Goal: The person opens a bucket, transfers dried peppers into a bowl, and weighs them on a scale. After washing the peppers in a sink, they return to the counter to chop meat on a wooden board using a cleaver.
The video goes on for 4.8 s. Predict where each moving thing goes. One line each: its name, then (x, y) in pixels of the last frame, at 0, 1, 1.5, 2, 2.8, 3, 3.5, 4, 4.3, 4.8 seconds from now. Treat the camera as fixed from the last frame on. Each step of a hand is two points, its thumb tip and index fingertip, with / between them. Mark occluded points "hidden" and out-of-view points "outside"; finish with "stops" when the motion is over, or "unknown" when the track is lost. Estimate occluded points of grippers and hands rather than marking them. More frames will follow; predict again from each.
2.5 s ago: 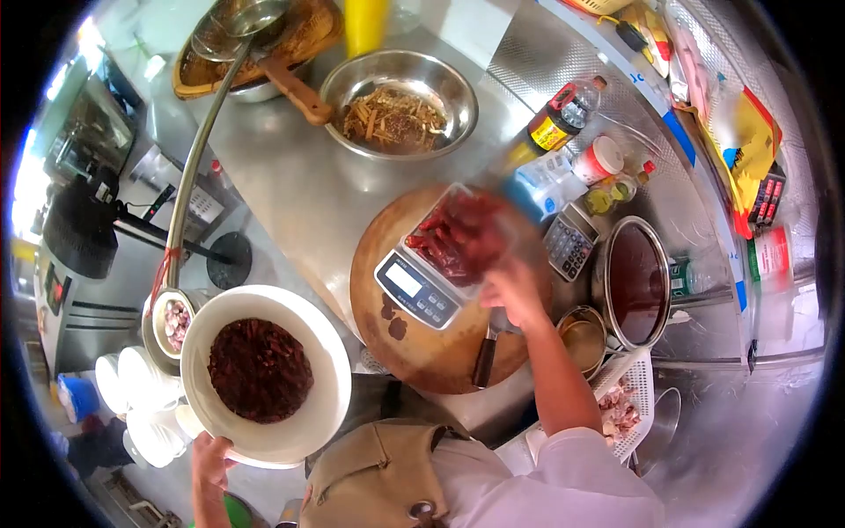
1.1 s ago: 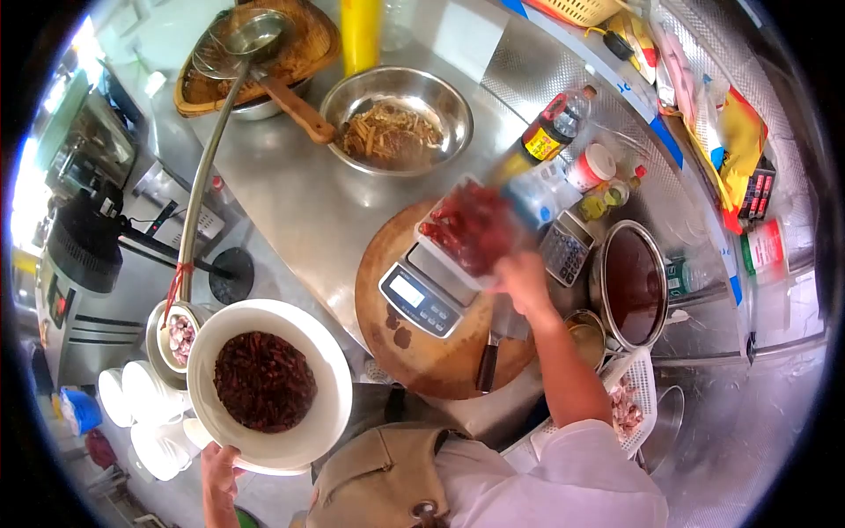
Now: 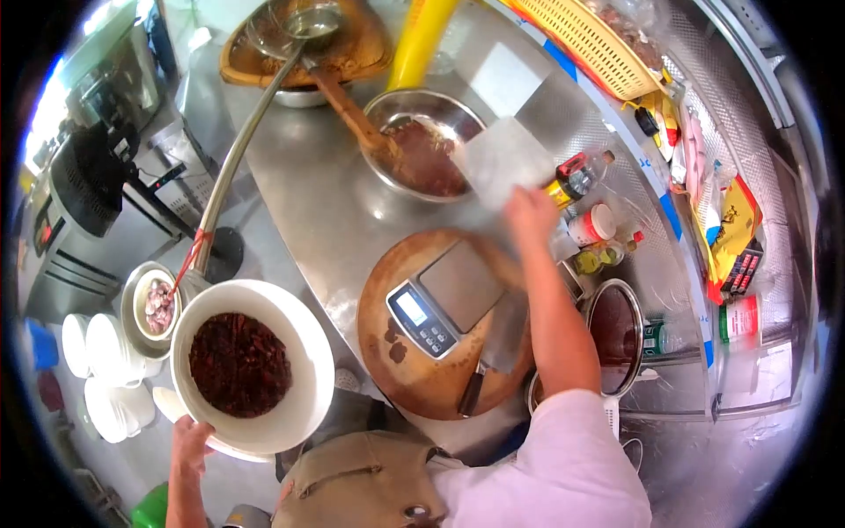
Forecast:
white plastic bucket: (252, 367) (247, 361) (244, 369) (255, 377) (240, 386) (234, 399) (260, 400) (264, 395) stops
round white bucket lid: (201, 425) (193, 416) (192, 425) (178, 413) (185, 436) (183, 445) (184, 442) (195, 445) stops
clear square plastic container: (504, 164) (467, 281) (469, 313) stops
portion of dried red peppers: hidden hidden hidden hidden hidden hidden (258, 394) (509, 293) (473, 308) (461, 309)
left hand: (209, 432)/(209, 420) (204, 419)/(206, 409) (206, 428)/(207, 417) (210, 437)/(208, 431) (212, 431)/(206, 426) (207, 435)/(202, 433) (202, 451)/(202, 442) (213, 452)/(213, 442) stops
right hand: (513, 192)/(519, 196) (488, 310)/(492, 324) (437, 305)/(473, 246) (238, 386)/(215, 353) (268, 387)/(261, 378) (253, 388)/(244, 372) (262, 408)/(252, 381) (486, 319)/(489, 292) (475, 314)/(478, 292) (482, 315)/(485, 294)

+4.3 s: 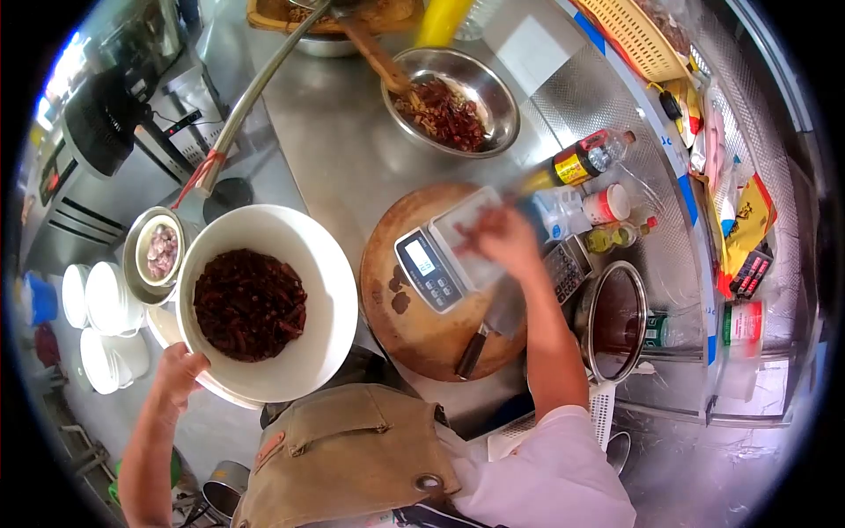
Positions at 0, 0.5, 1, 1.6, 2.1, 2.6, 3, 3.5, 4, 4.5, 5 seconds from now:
white plastic bucket: (267, 302) (267, 303) (271, 324) (255, 317) (260, 315) stops
round white bucket lid: (185, 354) (186, 349) (169, 339) (160, 345) (170, 353) (177, 361) (172, 358) (171, 355) (172, 352) (170, 350) (173, 343)
left hand: (204, 362)/(207, 354) (203, 364)/(207, 353) (197, 388)/(200, 371) (189, 384)/(192, 369) (194, 379)/(197, 362) (198, 381)/(201, 364) (198, 383)/(202, 366) (202, 380)/(206, 364) stops
right hand: (482, 237)/(486, 216) (489, 235)/(493, 216) (264, 348)/(237, 314) (252, 331)/(249, 324) (411, 241)/(409, 234) (487, 224)/(489, 217) (524, 209)/(514, 202) (532, 211)/(522, 207) (526, 213)/(520, 211) (486, 263)/(491, 259) (294, 319)/(294, 318)

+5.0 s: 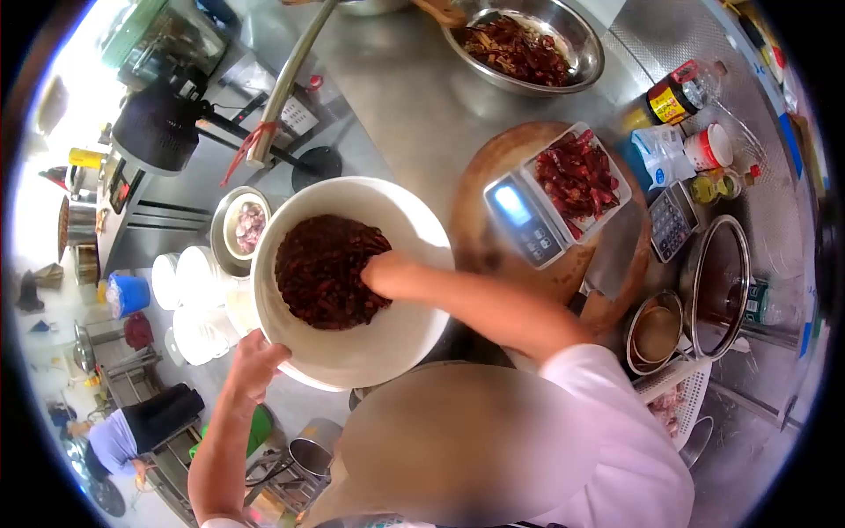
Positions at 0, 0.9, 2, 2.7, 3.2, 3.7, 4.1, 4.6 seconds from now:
right hand: (386, 283)/(385, 282) (575, 183)/(577, 174) (480, 229)/(475, 219) (362, 302)/(357, 295) (585, 184)/(586, 172) (609, 180)/(610, 168) (639, 209)/(635, 218) (615, 208)/(613, 219)

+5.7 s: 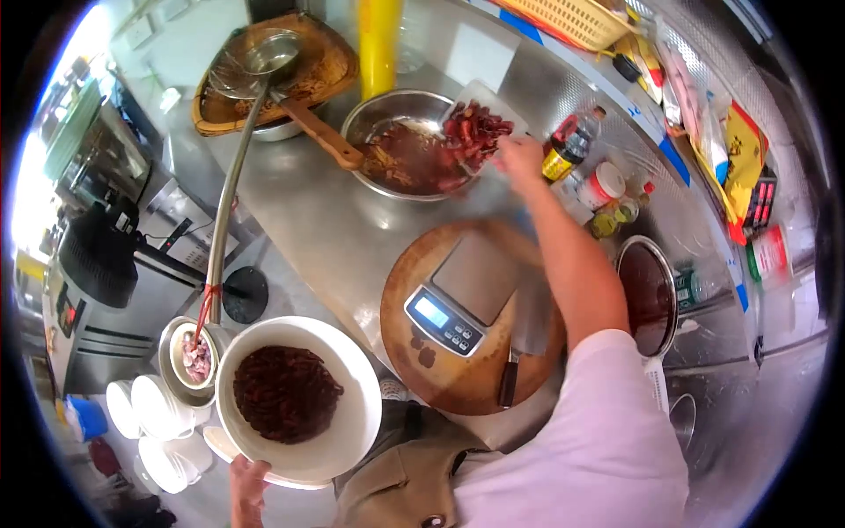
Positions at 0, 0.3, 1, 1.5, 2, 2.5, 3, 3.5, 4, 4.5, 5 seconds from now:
white plastic bucket: (298, 399) (294, 396) (300, 400) (292, 389) (296, 365) (287, 384) (265, 389) (254, 379) (265, 381) (329, 455) (395, 517)
round white bucket lid: (244, 459) (241, 458) (226, 442) (210, 360) (207, 388) (206, 412) (206, 433) hidden hidden hidden hidden
clear square plastic container: (477, 129) (429, 133) (360, 357) (487, 274) stops
portion of dried red peppers: (474, 133) (419, 158) stops
left hand: (262, 466)/(259, 452) (262, 465)/(259, 453) (260, 465)/(257, 452) (257, 460)/(252, 446) (276, 418)/(274, 416) (253, 439)/(256, 435) (235, 440)/(238, 444) (226, 427)/(228, 426) (230, 426)/(228, 426) (363, 477)/(354, 462) (437, 522)/(429, 508)
right hand: (499, 141)/(501, 149) (458, 146)/(467, 143) (406, 342)/(413, 332) (519, 300)/(522, 301) (520, 293)/(521, 290) (517, 253)/(526, 250) (421, 219)/(432, 221) (403, 224)/(407, 225) (420, 190)/(422, 182) outside/(636, 527) outside

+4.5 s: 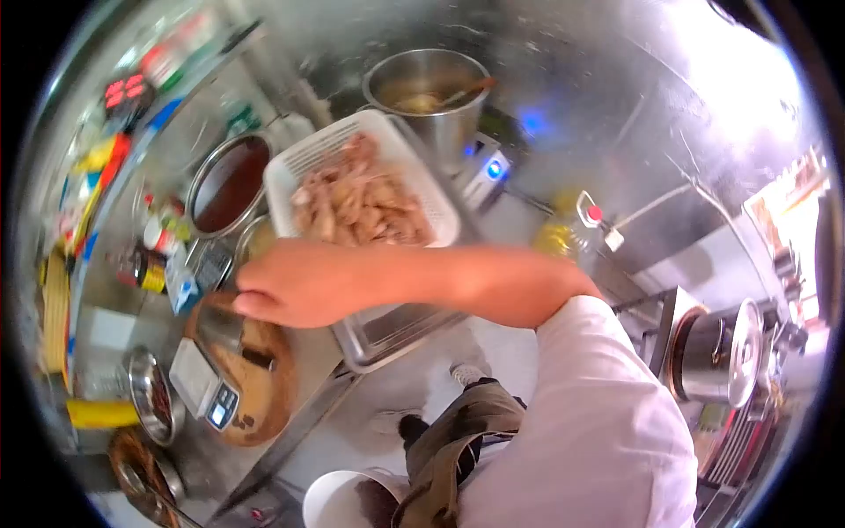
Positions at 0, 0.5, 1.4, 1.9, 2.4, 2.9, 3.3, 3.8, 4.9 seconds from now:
white plastic bucket: (354, 506) (413, 469) (439, 483) (452, 490) (496, 444) (435, 466) (422, 466) (451, 514) (451, 514)
round white bucket lid: hidden hidden hidden hidden (492, 507) outside (394, 527) (389, 502) (410, 524)
left hand: (353, 494)/(350, 493) (411, 441)/(404, 440) (458, 361)/(455, 373) (474, 393)/(473, 403) (520, 484)/(513, 488) outside (439, 481)/(421, 483) (425, 446)/(413, 449) (425, 506)/(427, 508)
right hand: (254, 303)/(274, 293) (567, 293)/(566, 297) (468, 202)/(471, 207) (477, 221)/(477, 224) (498, 370)/(490, 372) (454, 433)/(447, 432) (430, 434)/(424, 434) (389, 434)/(383, 425) (398, 454)/(399, 445)

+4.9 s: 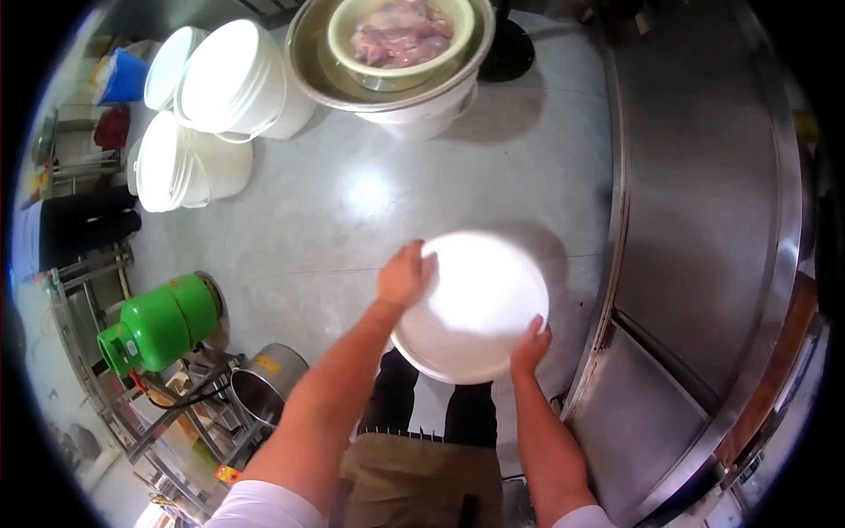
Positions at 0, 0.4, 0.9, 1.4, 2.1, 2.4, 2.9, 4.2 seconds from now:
white plastic bucket: (465, 314) (465, 314) (465, 314) (465, 314) (303, 179) (293, 155) (378, 233) hidden
round white bucket lid: (469, 306) (312, 273) (296, 286) (316, 252) (278, 164) (263, 143) (286, 200) hidden
left hand: (428, 258)/(417, 244) (321, 270)/(312, 252) (322, 295)/(310, 282) (326, 262)/(315, 249) (302, 204)/(274, 190) (278, 197)/(254, 184) (617, 367)/(594, 347) unknown
right hand: (537, 316)/(538, 316) (490, 298)/(491, 299) (467, 291)/(480, 285) (455, 262)/(466, 257) (384, 268)/(394, 256) (480, 496)/(487, 484) (724, 460)/(720, 446) (662, 519)/(652, 513)

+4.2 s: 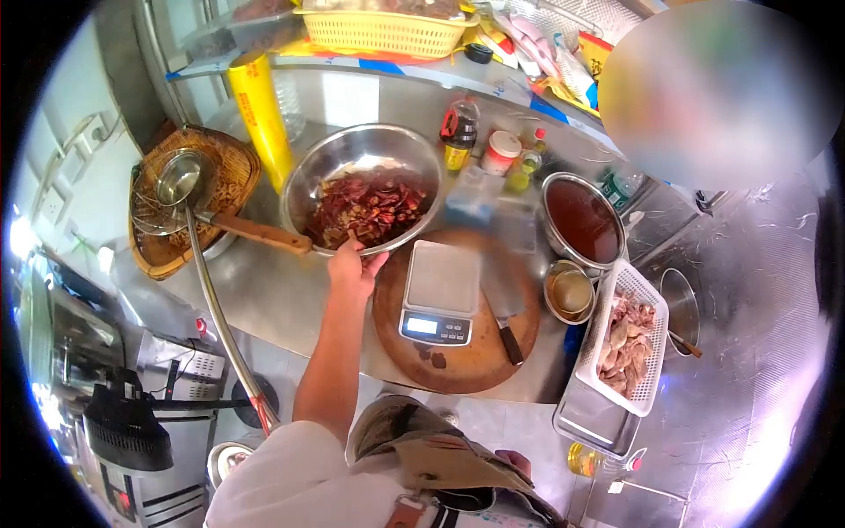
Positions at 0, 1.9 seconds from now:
steel mixing bowl with spices: (363, 189) outside
portion of dried red peppers: (370, 209) outside
left hand: (360, 236)/(364, 232) outside
right hand: (498, 455)/(495, 457) (590, 479)/(590, 480)

